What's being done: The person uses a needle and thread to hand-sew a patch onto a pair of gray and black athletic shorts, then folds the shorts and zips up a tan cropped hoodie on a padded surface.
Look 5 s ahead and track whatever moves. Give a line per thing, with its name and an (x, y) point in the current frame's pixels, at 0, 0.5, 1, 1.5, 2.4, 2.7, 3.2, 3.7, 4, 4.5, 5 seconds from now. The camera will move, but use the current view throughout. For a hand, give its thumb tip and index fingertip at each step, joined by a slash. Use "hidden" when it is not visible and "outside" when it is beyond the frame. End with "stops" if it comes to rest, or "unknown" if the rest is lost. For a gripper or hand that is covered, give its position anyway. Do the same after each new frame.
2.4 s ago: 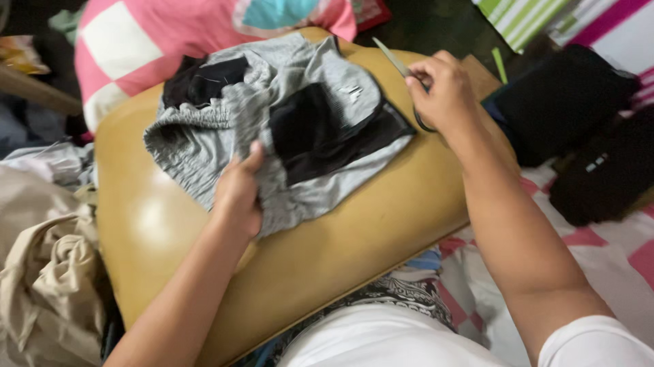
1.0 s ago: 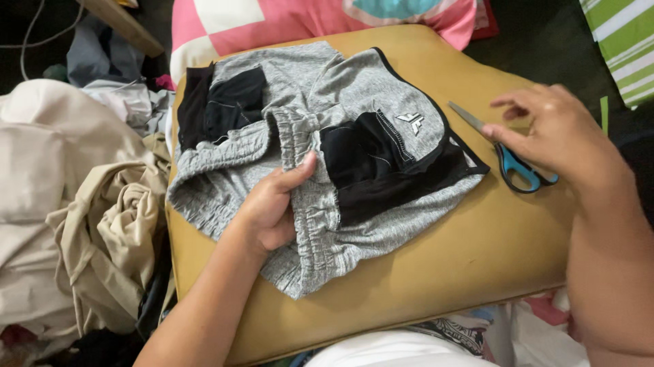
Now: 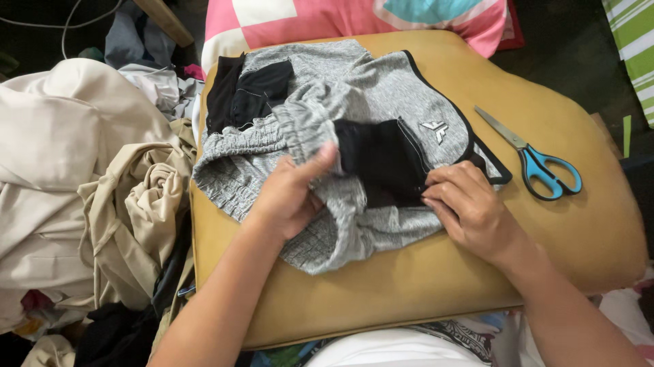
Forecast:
gray and black athletic shorts: (332, 148) (335, 153) (334, 150) (328, 138) (340, 137) (343, 137) (339, 139) (338, 153) (329, 156) (322, 151) (323, 153)
left hand: (329, 149)/(339, 146) (351, 177)/(362, 170) (359, 211)/(342, 196) (331, 153)/(338, 151) (365, 183)/(352, 183) (347, 163)/(350, 174) (313, 150)/(343, 162) (316, 214)/(319, 210) (315, 215)/(293, 205) (317, 194)/(323, 183) (322, 204)/(309, 213)
right hand: (426, 203)/(430, 195) (404, 168)/(398, 140) (459, 140)/(462, 125) (429, 226)/(433, 157) (479, 178)/(489, 178) (538, 155)/(528, 146) (515, 156)/(492, 145) (507, 175)/(515, 168) (387, 227)/(384, 185) (403, 218)/(399, 208) (364, 208)/(370, 192)

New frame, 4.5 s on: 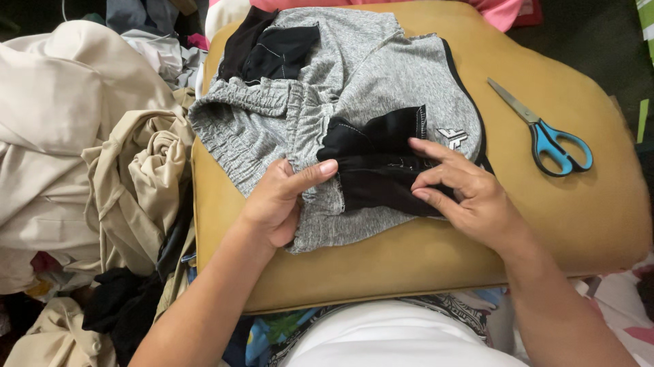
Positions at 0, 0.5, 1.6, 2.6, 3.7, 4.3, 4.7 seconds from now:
left hand: (332, 167)/(337, 156) (335, 178)/(321, 187) (348, 200)/(351, 179) (344, 202)/(337, 181) (349, 179)/(344, 185) (362, 254)/(381, 216) (383, 192)/(383, 167)
right hand: (419, 196)/(416, 185) (380, 183)/(388, 166) (401, 199)/(395, 211) (391, 193)/(397, 188) (414, 173)/(419, 165) (427, 160)/(404, 158) (430, 166)/(412, 148)

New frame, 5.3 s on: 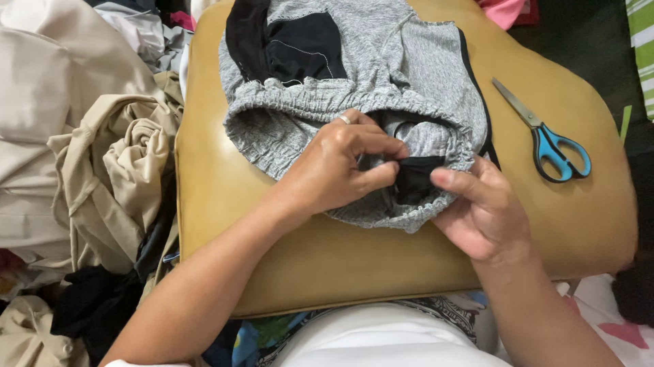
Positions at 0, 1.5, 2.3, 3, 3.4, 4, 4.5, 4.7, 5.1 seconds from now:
gray and black athletic shorts: (353, 97) (355, 98) (345, 108) (346, 112) (345, 110) (340, 107) (345, 110) stops
left hand: (393, 173)/(403, 152) (402, 172)/(400, 158) (329, 159)/(320, 165) (338, 170)/(342, 164) (343, 155)/(351, 164) (324, 161)/(326, 168) (358, 178)/(358, 176) (355, 185)/(334, 185) (346, 174)/(326, 177)
right hand: (441, 174)/(426, 146) (441, 168)/(431, 154) (420, 189)/(430, 132) (432, 187)/(442, 128) (469, 160)/(471, 145) (397, 179)/(402, 173) (405, 168)/(408, 168) (439, 154)/(437, 148) (469, 174)/(474, 164)

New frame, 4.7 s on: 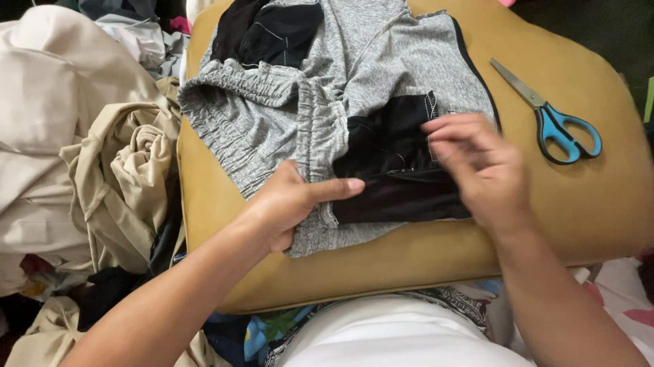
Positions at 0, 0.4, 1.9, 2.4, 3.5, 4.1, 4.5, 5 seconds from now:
left hand: (356, 185)/(337, 186) (347, 174)/(329, 178) (339, 210)/(337, 176) (345, 204)/(308, 183) (336, 179)/(311, 190) (316, 175)/(308, 166) (353, 189)/(297, 184) (348, 180)/(299, 197)
right hand: (441, 148)/(439, 142) (472, 168)/(477, 157) (454, 171)/(452, 172) (448, 170)/(447, 168) (392, 181)/(394, 175) (396, 184)/(382, 173) (397, 184)/(381, 173) (404, 185)/(374, 179)

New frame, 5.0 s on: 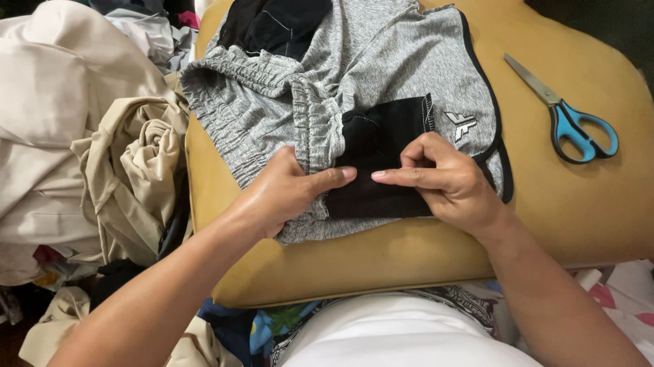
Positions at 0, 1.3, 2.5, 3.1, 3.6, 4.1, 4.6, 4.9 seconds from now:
gray and black athletic shorts: (343, 106) (344, 80) (338, 75) (337, 92) (350, 108) stops
left hand: (353, 175)/(303, 191) (370, 167)/(328, 177) (356, 164)/(320, 169) (347, 151)/(336, 154) (359, 196)/(311, 182) (351, 187)/(300, 197) stops
right hand: (409, 181)/(379, 175) outside outside (471, 15)/(459, 7) (408, 191)/(399, 185) (398, 196)/(385, 187) stops

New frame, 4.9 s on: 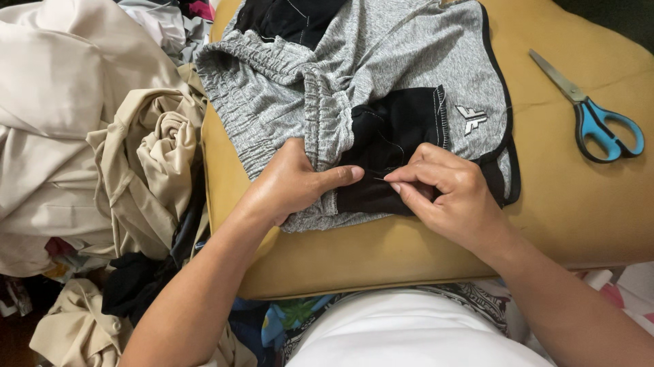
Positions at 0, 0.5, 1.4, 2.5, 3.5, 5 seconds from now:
sewing needle with thread: (380, 178) (376, 175) (384, 174) (365, 177) (368, 166) (387, 154)
left hand: (358, 175)/(307, 188) (365, 177)/(305, 190) (354, 176)/(297, 194) (338, 189)/(308, 163) (342, 170)/(310, 169) (315, 151)/(318, 133)
right hand: (398, 184)/(391, 177) (390, 181)/(384, 174) (401, 177)/(397, 172) (388, 208)/(385, 203) (390, 212)/(390, 205) (435, 156)/(431, 149)

